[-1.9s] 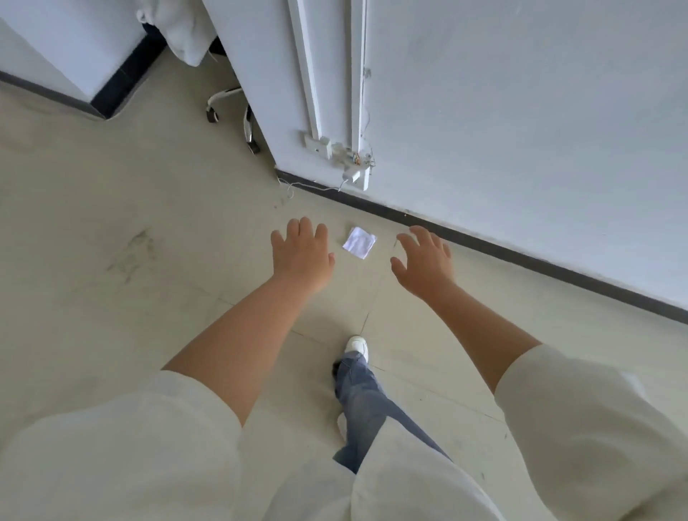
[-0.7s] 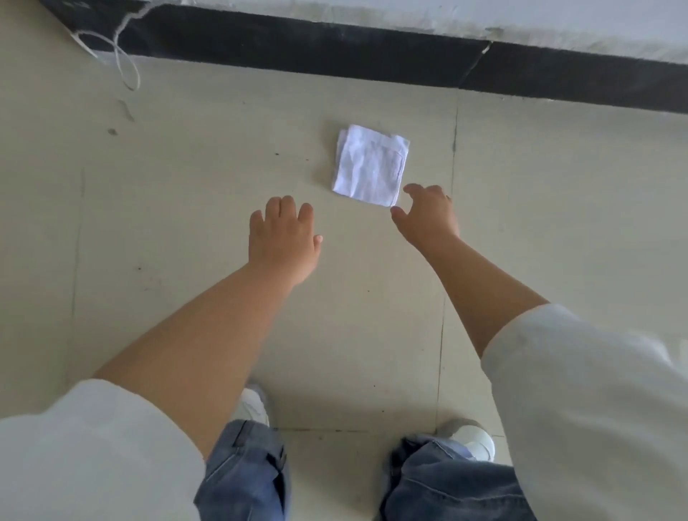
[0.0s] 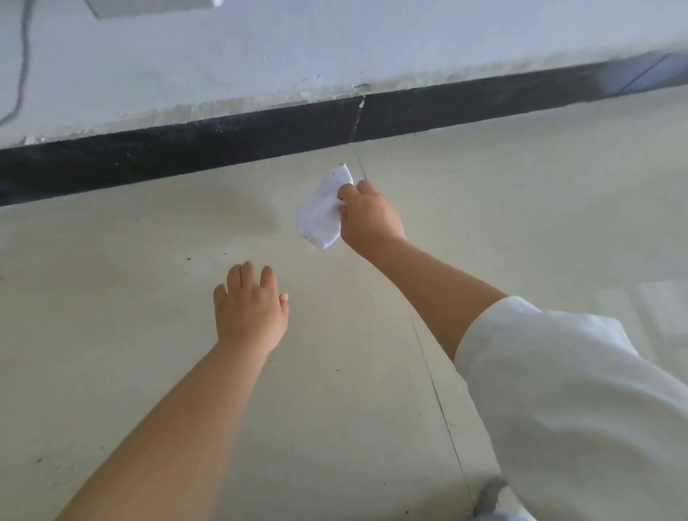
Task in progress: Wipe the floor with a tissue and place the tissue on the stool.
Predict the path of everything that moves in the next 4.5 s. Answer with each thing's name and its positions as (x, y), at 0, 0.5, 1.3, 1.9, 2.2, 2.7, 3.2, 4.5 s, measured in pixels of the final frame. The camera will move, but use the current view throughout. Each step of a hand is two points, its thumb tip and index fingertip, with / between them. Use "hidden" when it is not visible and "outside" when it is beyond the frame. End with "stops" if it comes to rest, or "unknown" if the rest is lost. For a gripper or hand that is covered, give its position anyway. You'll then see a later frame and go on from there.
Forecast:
white folded tissue: (326, 208) (660, 280) (567, 381) (592, 339) (429, 263) (438, 203) (435, 297) (569, 238)
left hand: (280, 291)/(261, 275) (475, 260)/(458, 246) (478, 347)/(461, 324) (448, 333)/(421, 319) (360, 327)/(334, 320) (294, 331)/(268, 313) (347, 322)/(322, 306) (478, 312)/(457, 288)
right hand: (352, 211)/(343, 199) (664, 295)/(640, 256) (538, 389)/(545, 375) (576, 356)/(563, 345) (439, 283)/(415, 262) (435, 222)/(425, 200) (462, 329)/(424, 311) (562, 254)/(547, 236)

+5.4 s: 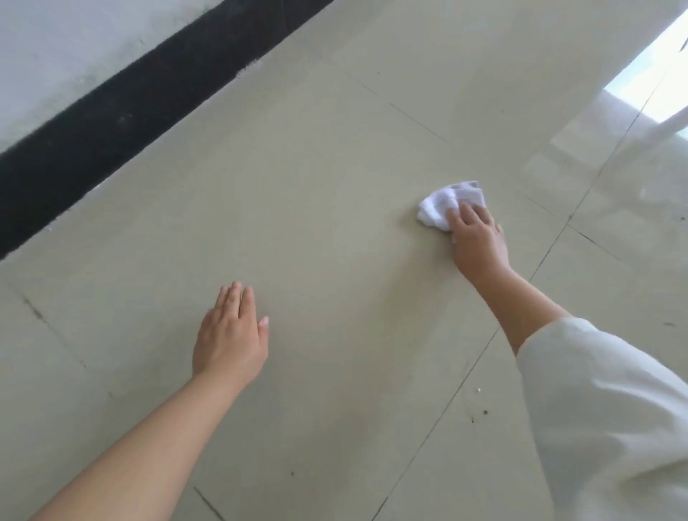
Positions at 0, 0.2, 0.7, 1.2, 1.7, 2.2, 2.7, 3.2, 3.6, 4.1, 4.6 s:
white folded tissue: (451, 206) (461, 168) (379, 156) (345, 266) (392, 268) (321, 282) (246, 43) (381, 167) (420, 75) (325, 86) (491, 75)
left hand: (260, 309)/(241, 278) (249, 289)/(229, 260) (274, 280)/(256, 253) (266, 285)/(256, 254) (220, 360)/(215, 322) (179, 329)/(168, 292) (170, 172)/(171, 128) (321, 176)/(302, 153) (353, 173)/(328, 158) (345, 174)/(326, 163) (358, 157)/(337, 139)
right hand: (461, 231)/(452, 203) (452, 191)/(456, 168) (395, 172)/(378, 151) (379, 301)/(352, 280) (413, 301)/(397, 282) (347, 307)/(330, 296) (306, 69)/(270, 47) (415, 179)/(382, 167) (440, 90)/(424, 82) (349, 99)/(331, 100) (499, 96)/(491, 80)

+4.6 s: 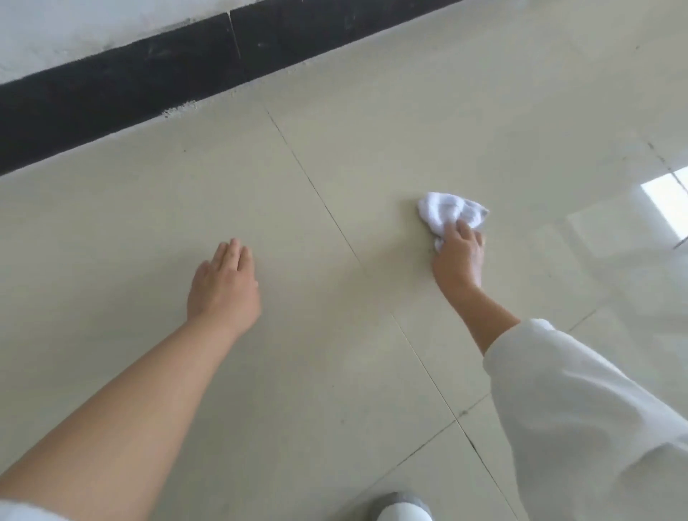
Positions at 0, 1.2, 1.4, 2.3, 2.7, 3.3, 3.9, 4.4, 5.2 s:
white folded tissue: (450, 215) (473, 178) (426, 208) (465, 196) (637, 186) (519, 81) (513, 77) hidden hidden
left hand: (249, 273)/(240, 238) (298, 272)/(276, 219) (307, 278)/(279, 239) (393, 244)/(365, 225) (484, 216)/(458, 187) (432, 194)/(406, 174) (493, 81)/(507, 99) unknown
right hand: (449, 243)/(451, 218) (517, 208)/(497, 191) (463, 229)/(444, 216) (499, 217)/(479, 225) (644, 213)/(627, 215) (543, 90)/(528, 90) (558, 84)/(534, 80) unknown

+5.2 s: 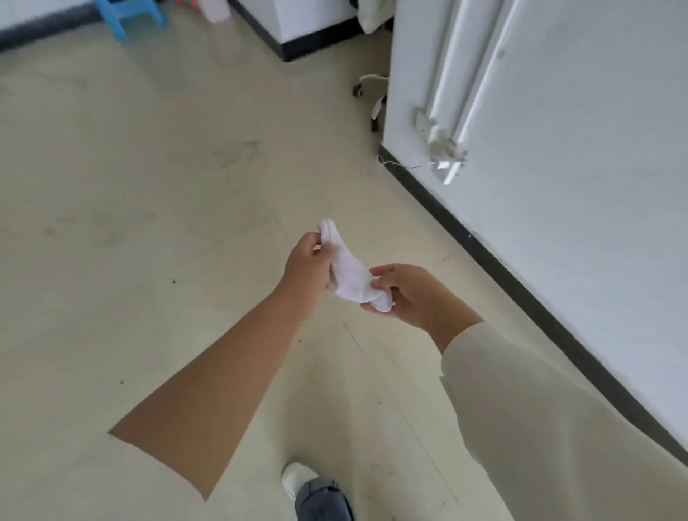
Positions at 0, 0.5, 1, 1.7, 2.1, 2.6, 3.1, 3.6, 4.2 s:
white folded tissue: (349, 273) (136, 232) (94, 108) outside outside outside outside outside outside
left hand: (329, 244)/(338, 250) (111, 235)/(114, 236) (66, 112)/(68, 112) outside outside outside outside outside outside
right hand: (371, 294)/(369, 282) (152, 208)/(152, 212) (108, 90)/(113, 98) outside outside outside outside outside outside

